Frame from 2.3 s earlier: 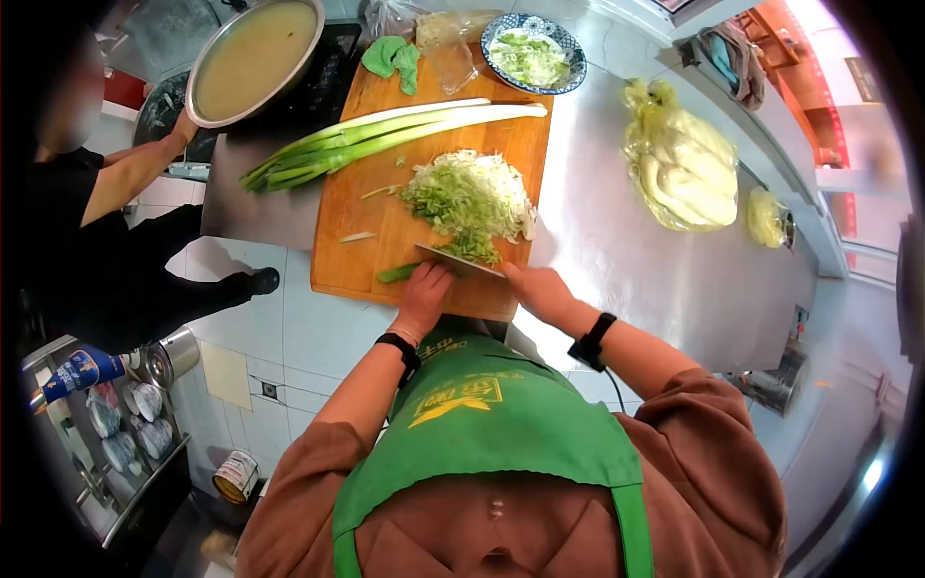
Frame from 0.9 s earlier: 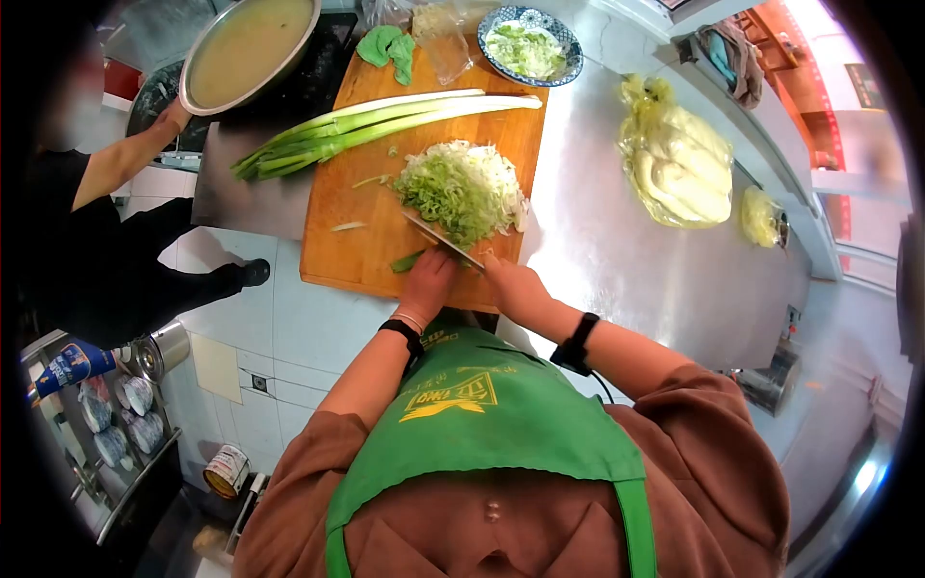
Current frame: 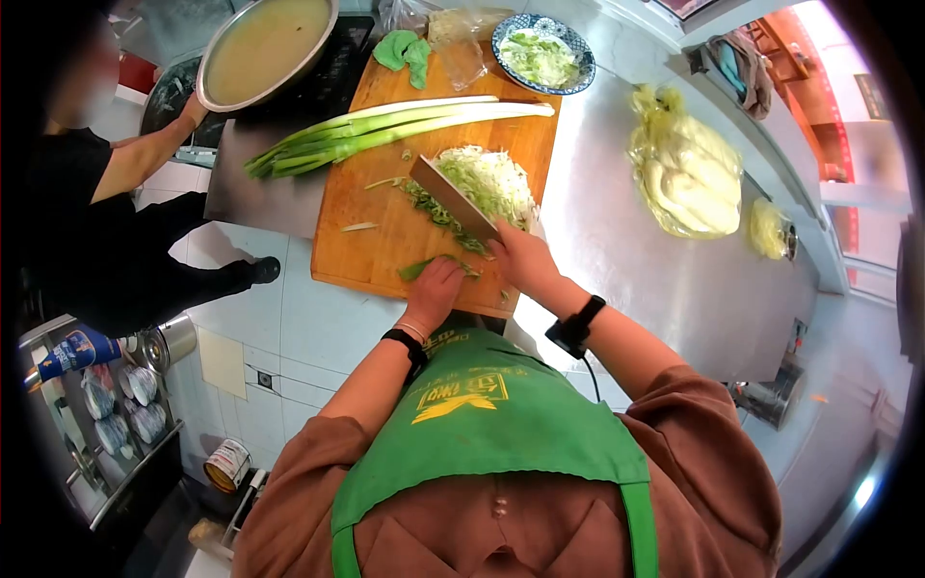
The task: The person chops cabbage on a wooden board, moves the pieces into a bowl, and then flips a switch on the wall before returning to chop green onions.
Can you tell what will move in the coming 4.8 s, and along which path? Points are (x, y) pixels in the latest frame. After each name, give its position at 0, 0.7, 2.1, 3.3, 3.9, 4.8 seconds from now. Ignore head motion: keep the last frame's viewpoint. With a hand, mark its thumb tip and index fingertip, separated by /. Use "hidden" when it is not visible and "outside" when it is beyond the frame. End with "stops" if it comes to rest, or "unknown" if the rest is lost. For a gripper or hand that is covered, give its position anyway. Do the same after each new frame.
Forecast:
steel cleaver: (457, 202) (455, 249) (430, 249) (442, 239) (452, 243) (449, 223)
short bundle of green onion leaves: (428, 267) (458, 264) hidden hidden hidden hidden
right hand: (492, 239)/(498, 230) (502, 285)/(503, 276) (475, 278)/(478, 270) (487, 270)/(488, 261) (491, 275)/(497, 263) (492, 259)/(492, 246)

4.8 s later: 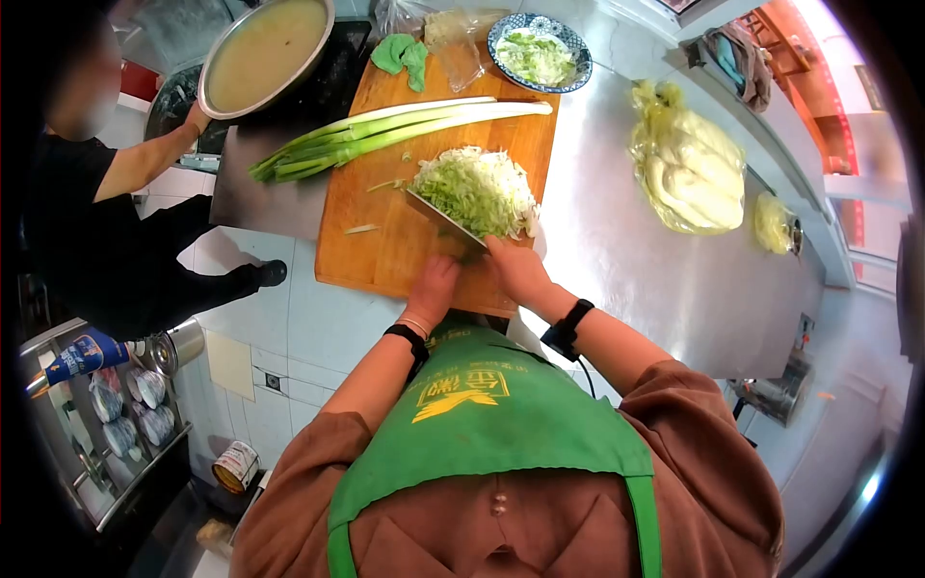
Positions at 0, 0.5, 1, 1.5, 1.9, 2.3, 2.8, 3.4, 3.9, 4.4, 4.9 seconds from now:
steel cleaver: (449, 224) (448, 233) (446, 256) (478, 293) (539, 196) (524, 194) (507, 192) hidden hidden hidden hidden
bunch of whole green onions: (386, 123) (386, 123) (386, 123) (386, 123) (386, 123) (426, 115) (452, 136) stops
left hand: (450, 274)/(457, 266) (454, 277)/(459, 269) (453, 282)/(458, 274) (407, 274)/(411, 269) (404, 212)/(397, 190) (412, 136)/(417, 104) (399, 136)/(399, 105) (605, 359)/(613, 351) (644, 385)/(636, 382) (706, 405)/(702, 399) (760, 395)/(757, 391)
right hand: (493, 258)/(492, 246) (491, 265)/(495, 255) (487, 279)/(490, 271) (525, 286)/(526, 278) (547, 246)/(553, 242) (503, 261)/(513, 246) (498, 240)/(505, 223) (614, 402)/(616, 391) (678, 437)/(677, 433) (675, 471)/(667, 470) (729, 446)/(728, 447)

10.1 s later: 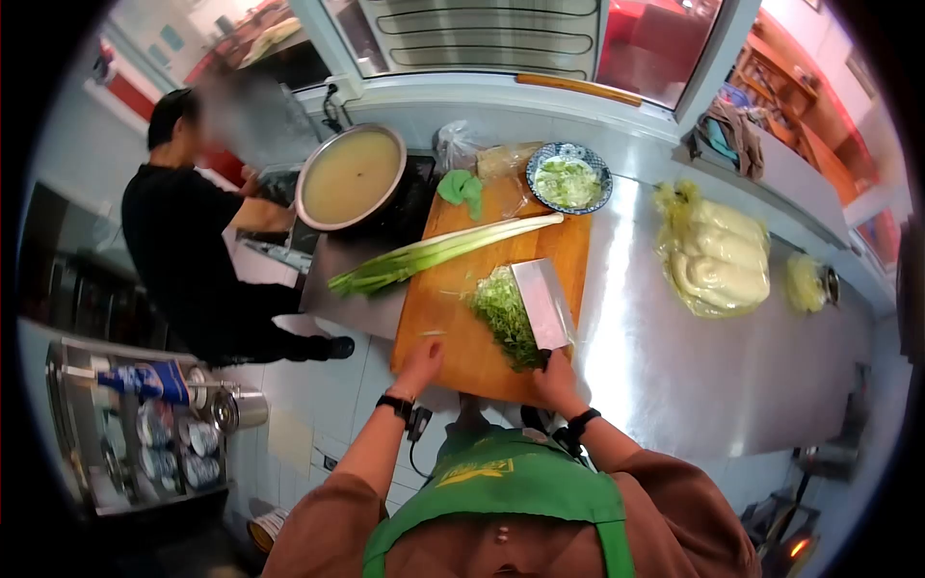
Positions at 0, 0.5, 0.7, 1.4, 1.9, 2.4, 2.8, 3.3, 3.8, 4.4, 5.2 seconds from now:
steel cleaver: (542, 306) (547, 323) (531, 316) (549, 303) (586, 292) (547, 284) (548, 269) (561, 270) (589, 307) (550, 310) (560, 372)
blue and white patterned bowl: (569, 178) (569, 178) (569, 178) (569, 178) (543, 218) (512, 199) (501, 169) (524, 192) (566, 213) stops
portion of pale chopped greens: (567, 182) (567, 182) (567, 182) (566, 185) (539, 226) (498, 247) (506, 250) stops
bunch of whole green onions: (437, 247) (458, 247) (447, 245) (425, 255) stops
left hand: (440, 347)/(439, 338) (458, 257)/(466, 223) (446, 256)/(452, 222) (556, 196)/(561, 203) (506, 225)/(506, 215) (467, 212)/(484, 176) (457, 179)/(466, 148) (484, 199)/(484, 176) (521, 211)/(519, 216) (505, 279)/(496, 262) (482, 312)/(472, 286)
right hand: (537, 360)/(549, 348) (535, 376)/(543, 381) (525, 365)/(535, 370) (545, 363)/(554, 368) (565, 354)/(571, 364) (546, 338)/(554, 341) (547, 331)/(557, 334) (557, 335)/(565, 338) (579, 368)/(582, 370) (553, 357)/(555, 360) (545, 417)/(543, 426)

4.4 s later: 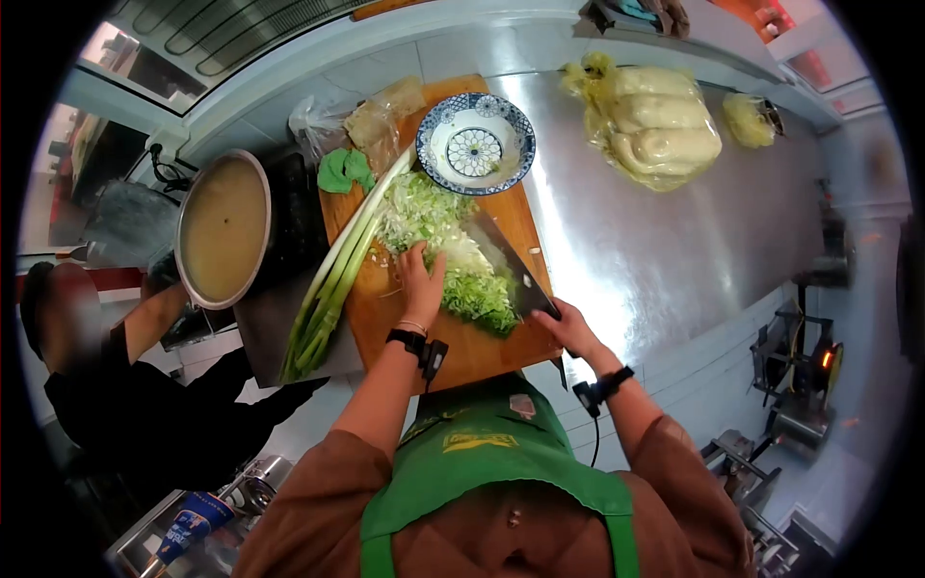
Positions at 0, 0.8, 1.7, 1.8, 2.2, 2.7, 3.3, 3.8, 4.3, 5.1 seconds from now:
steel cleaver: (510, 266) (553, 324) (503, 259) (489, 270) (542, 298) (506, 308) (491, 302) (520, 320) (469, 343) (510, 191)
large heap of chopped green onion: (476, 286) (466, 300) (461, 299) (464, 298) (455, 301) (461, 305) (459, 315) (463, 307) (447, 298) (475, 144)
left hand: (442, 251)/(422, 235) (436, 302)/(410, 277) (436, 264)/(419, 246) (444, 250)/(427, 239) (425, 306)/(409, 282) (454, 296)/(430, 269) (430, 280)/(422, 265) (446, 321)/(418, 294) (449, 323)/(416, 301) (510, 171)/(465, 125)
right hand: (535, 311)/(537, 310) (556, 372)/(557, 380) (541, 305)/(551, 301) (529, 309)/(537, 302) (560, 350)/(565, 356) (514, 360)/(522, 360) (538, 341)/(549, 337) (526, 368)/(530, 379) (466, 370)/(476, 383) (515, 200)/(527, 207)

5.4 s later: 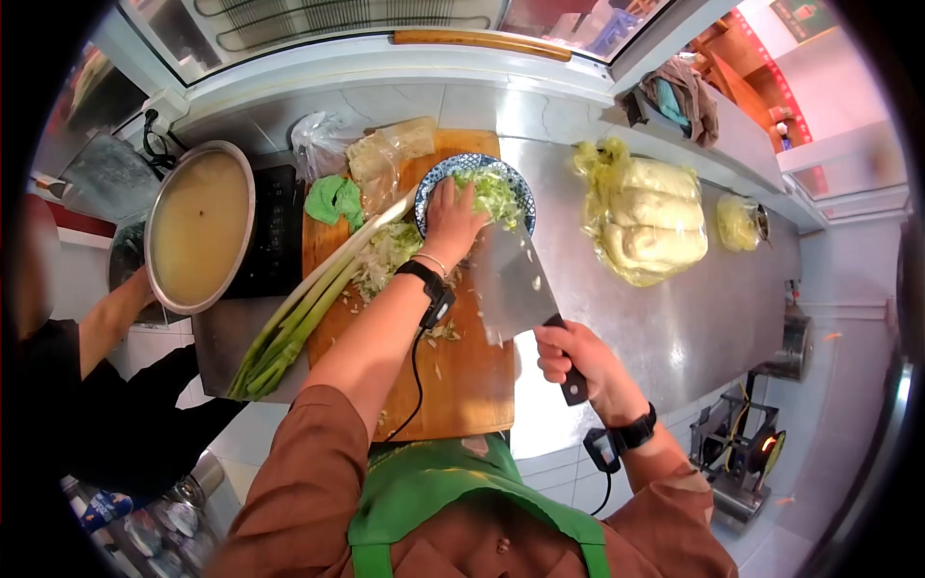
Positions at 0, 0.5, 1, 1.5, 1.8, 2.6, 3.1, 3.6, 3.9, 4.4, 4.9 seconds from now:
steel cleaver: (515, 285) (503, 353) (483, 365) (430, 362) (466, 350) (469, 359) (463, 351) (487, 380) (463, 369) (347, 382) (324, 371)
large heap of chopped green onion: (487, 198) (474, 211) stops
bunch of whole green onions: (318, 288) (318, 288) (318, 288) (318, 288) (318, 288) (320, 284) (325, 265) (311, 292) stops
single whole green onion: hidden hidden hidden hidden hidden hidden hidden (339, 396) (378, 380) (354, 378) (350, 375)
left hand: (483, 209)/(470, 176) (356, 378)/(340, 362) (387, 409)/(384, 381) (424, 340)/(394, 308) (467, 329)/(435, 290) (328, 301)/(321, 287) (306, 310)/(300, 290) (347, 398)/(353, 382) (406, 388)/(419, 379) (297, 363)/(293, 351) (292, 359)/(290, 347)
right hand: (539, 328)/(553, 339) (514, 410)/(521, 411) (480, 421)/(487, 425) (416, 411)/(422, 414) (449, 408)/(456, 413) (490, 410)/(499, 406) (487, 398)/(491, 387) (509, 423)/(511, 418) (499, 409)/(501, 401) (407, 403)/(407, 395) (378, 382)/(369, 375)

